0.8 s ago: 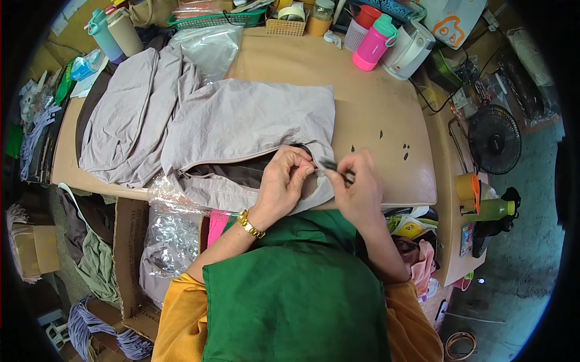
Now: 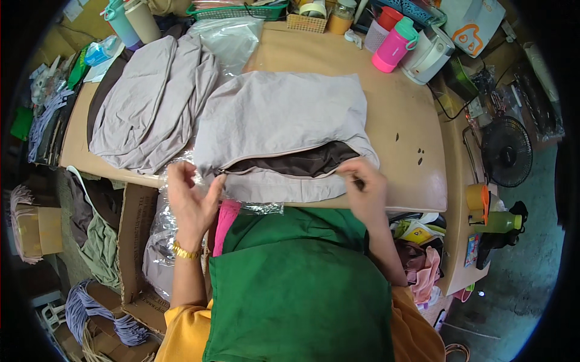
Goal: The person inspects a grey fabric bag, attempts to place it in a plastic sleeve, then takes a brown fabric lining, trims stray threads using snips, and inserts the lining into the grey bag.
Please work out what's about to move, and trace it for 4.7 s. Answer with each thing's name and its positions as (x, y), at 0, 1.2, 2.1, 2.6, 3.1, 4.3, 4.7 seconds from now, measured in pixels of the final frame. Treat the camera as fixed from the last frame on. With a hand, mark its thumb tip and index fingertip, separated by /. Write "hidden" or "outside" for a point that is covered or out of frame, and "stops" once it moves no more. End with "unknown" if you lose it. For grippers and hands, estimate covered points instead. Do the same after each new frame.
grey zippered fabric bag: (283, 134) (304, 132) (306, 130) (311, 128) (313, 124) stops
black thread snips: (358, 182) (314, 179) (321, 183) (323, 184) (314, 172) (316, 193) (319, 182)
left hand: (219, 175)/(195, 170) (269, 200)/(268, 179) (292, 192)/(291, 179) (293, 193)/(292, 178) (284, 180)/(284, 178) (290, 195)/(275, 166) (289, 195)/(284, 168)
right hand: (348, 175)/(346, 163) (291, 176)/(292, 176) (304, 174)/(314, 176) (305, 181)/(305, 176) (308, 181)/(311, 166) (296, 190)/(302, 169) (300, 176)/(304, 175)

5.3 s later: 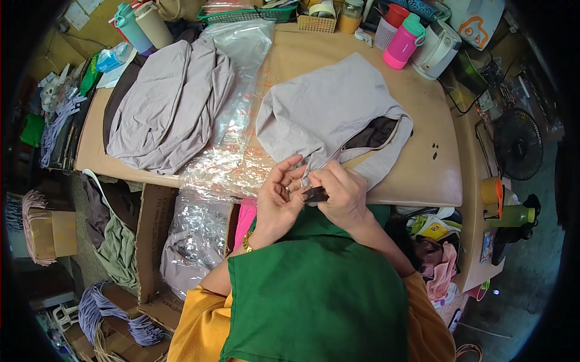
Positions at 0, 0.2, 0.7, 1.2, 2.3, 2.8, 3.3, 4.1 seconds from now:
grey zippered fabric bag: (332, 119) (332, 120) (323, 131) (327, 127) (338, 103) (313, 128) (310, 132) (307, 156)
black thread snips: (315, 195) (342, 175) (350, 208) hidden hidden (401, 89) stops
left hand: (307, 189)/(298, 157) (304, 189)/(305, 168) (225, 161)/(227, 173) (258, 131)/(248, 137) (293, 130)/(289, 124) (278, 179)/(273, 175) (287, 194)/(282, 189) (219, 135)/(208, 121)
right hand: (317, 180)/(319, 175) (318, 174)/(324, 176) (335, 204)/(340, 198) (385, 84)/(389, 87) (339, 142)/(340, 132) (319, 161)/(328, 152) (328, 158)/(329, 153) (393, 229)/(405, 223)

